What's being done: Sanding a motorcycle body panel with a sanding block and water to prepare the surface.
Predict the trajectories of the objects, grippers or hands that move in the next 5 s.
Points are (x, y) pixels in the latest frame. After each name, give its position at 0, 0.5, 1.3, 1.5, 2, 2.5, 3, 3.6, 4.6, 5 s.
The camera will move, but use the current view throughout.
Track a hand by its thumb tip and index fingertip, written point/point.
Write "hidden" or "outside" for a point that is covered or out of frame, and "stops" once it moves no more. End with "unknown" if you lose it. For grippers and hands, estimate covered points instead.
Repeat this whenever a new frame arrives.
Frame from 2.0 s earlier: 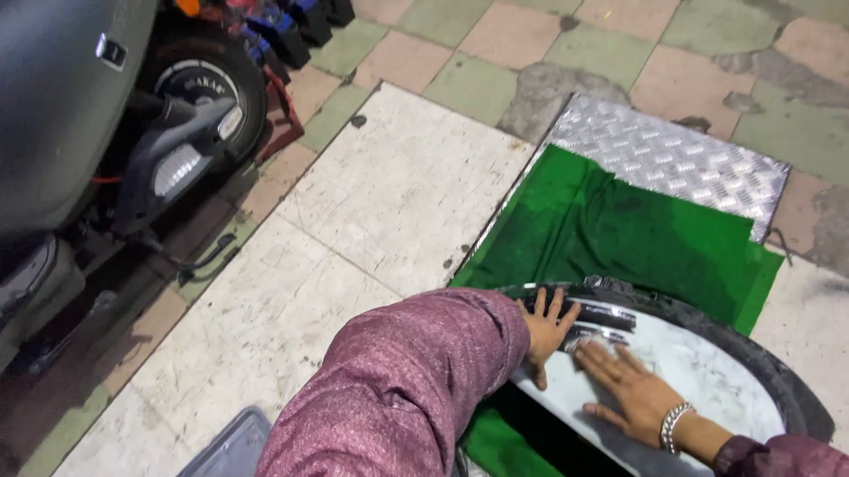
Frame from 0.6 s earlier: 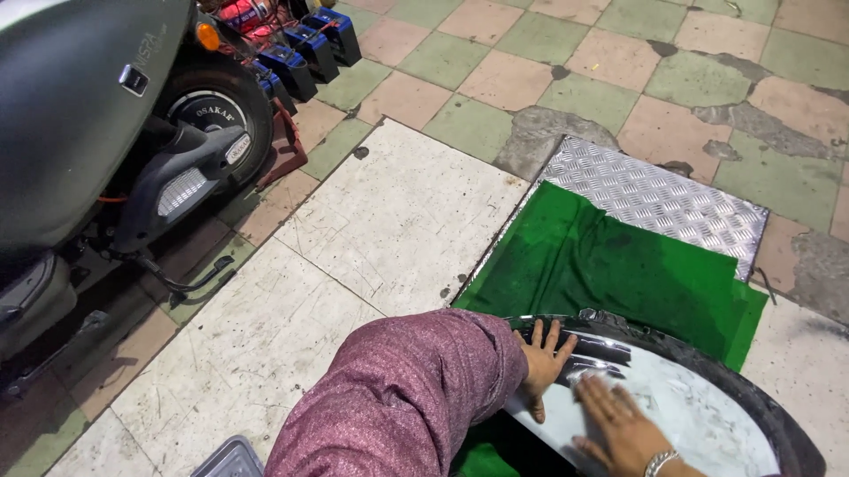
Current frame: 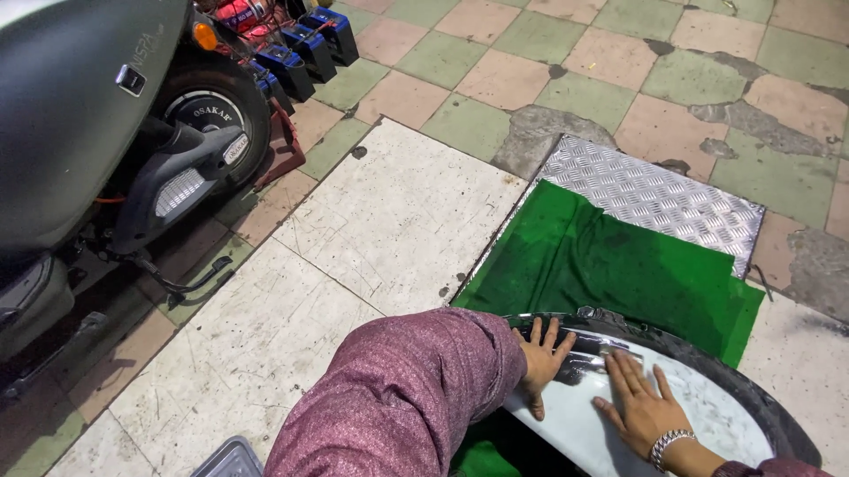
small grey sanding block: (621, 362) (603, 381) (604, 374) (602, 376) (614, 360) (596, 380) (609, 366) (592, 385) (588, 381) (590, 378)
right hand: (594, 401)/(605, 353) (569, 434)/(584, 379) (576, 415)/(592, 367) (565, 427)/(583, 375) (584, 405)/(598, 358) (563, 434)/(576, 375) (577, 410)/(593, 361) (560, 437)/(573, 381) (575, 426)/(576, 375) (562, 422)/(568, 378)

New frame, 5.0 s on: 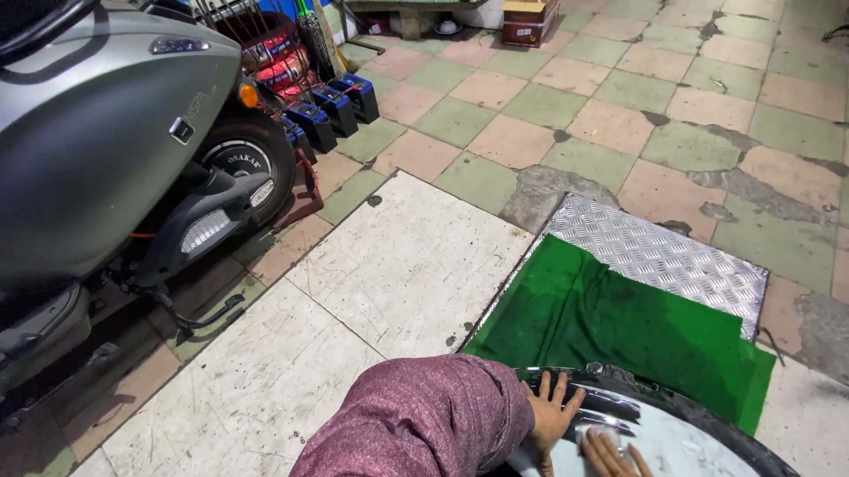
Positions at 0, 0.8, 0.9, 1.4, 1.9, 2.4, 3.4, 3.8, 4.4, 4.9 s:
small grey sanding block: (600, 439) (604, 438) (630, 420) (618, 436) (606, 446) (630, 428) (621, 421) (632, 423) (607, 439) (631, 434)
right hand: outside/(577, 437) (629, 452)/(590, 435) (594, 459)/(611, 409) (608, 460)/(600, 428) outside/(584, 439) (596, 467)/(608, 419) (591, 462)/(600, 411) (601, 459)/(614, 413) outside/(591, 432) (593, 471)/(611, 427)

